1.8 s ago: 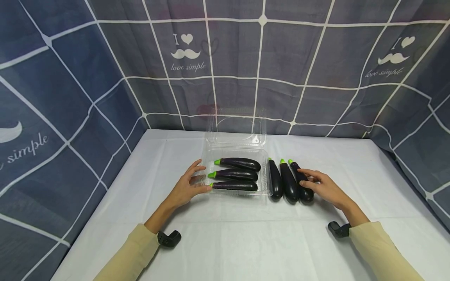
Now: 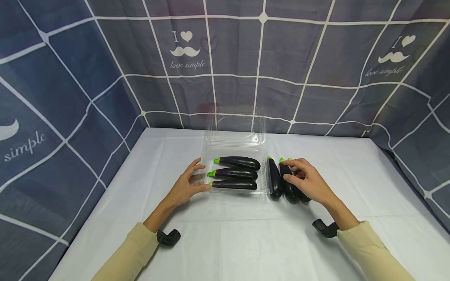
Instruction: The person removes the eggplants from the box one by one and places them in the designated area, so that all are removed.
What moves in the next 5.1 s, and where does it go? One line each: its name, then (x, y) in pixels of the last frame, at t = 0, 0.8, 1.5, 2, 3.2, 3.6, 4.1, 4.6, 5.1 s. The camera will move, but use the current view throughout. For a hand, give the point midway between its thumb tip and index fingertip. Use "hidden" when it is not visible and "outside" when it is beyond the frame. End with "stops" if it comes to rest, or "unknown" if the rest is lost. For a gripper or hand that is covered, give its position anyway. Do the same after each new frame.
dark purple eggplant with green stem: (236, 184) (236, 184) (229, 184) (230, 184) (235, 173) (241, 168) stops
right hand: (283, 170) (235, 181) (231, 183) (230, 184) (233, 174) (238, 168) stops

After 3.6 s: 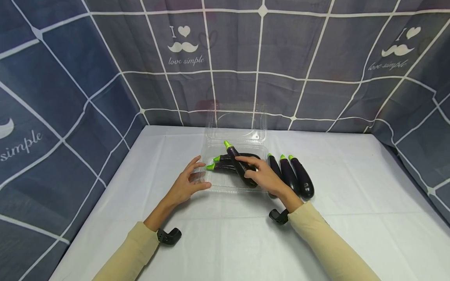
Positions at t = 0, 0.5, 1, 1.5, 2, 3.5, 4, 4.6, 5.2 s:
dark purple eggplant with green stem: (240, 165) (242, 167) (243, 166) (243, 165) (249, 164) (308, 169) (316, 171) (318, 177) (316, 178)
right hand: (238, 166) (235, 167) (237, 166) (237, 166) (242, 164) (306, 169) (314, 171) (315, 176) (314, 176)

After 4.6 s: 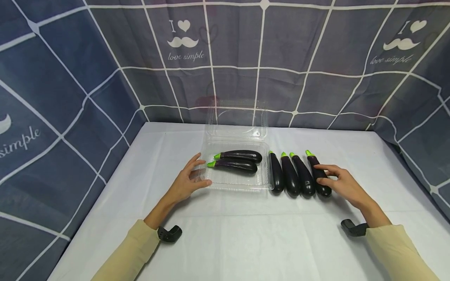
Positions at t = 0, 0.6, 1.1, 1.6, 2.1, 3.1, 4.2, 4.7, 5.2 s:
right hand: (317, 174) (315, 174) (317, 176) (317, 176) (320, 171) (283, 168) (239, 164) (235, 163) (233, 168)

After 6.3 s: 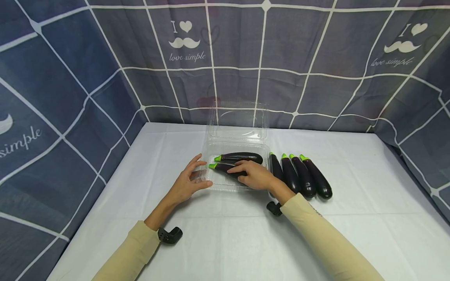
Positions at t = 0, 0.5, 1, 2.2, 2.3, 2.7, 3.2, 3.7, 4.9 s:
dark purple eggplant with green stem: (234, 170) (234, 170) (235, 168) (239, 160) (240, 160) (241, 160) (242, 157) (249, 157) (312, 165)
right hand: (231, 176) (231, 176) (231, 171) (234, 165) (234, 164) (235, 163) (238, 160) (245, 160) (310, 166)

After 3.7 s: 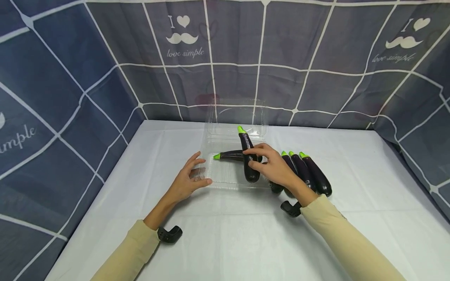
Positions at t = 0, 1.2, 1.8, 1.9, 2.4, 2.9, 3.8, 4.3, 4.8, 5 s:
dark purple eggplant with green stem: (249, 155) (313, 164) (330, 167) (332, 168) (336, 170) (334, 175) stops
right hand: (245, 158) (310, 164) (329, 168) (331, 168) (334, 169) (331, 174) (334, 175) stops

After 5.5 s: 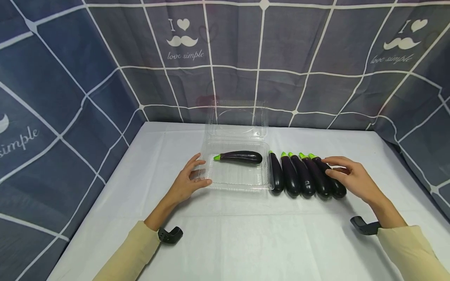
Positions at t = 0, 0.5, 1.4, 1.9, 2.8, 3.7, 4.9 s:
dark purple eggplant with green stem: (239, 156) (239, 156) (238, 156) (237, 156) (234, 163) (234, 165) (237, 156)
right hand: (325, 166) (296, 163) (241, 159) (235, 156) (232, 167) (232, 169) (234, 160)

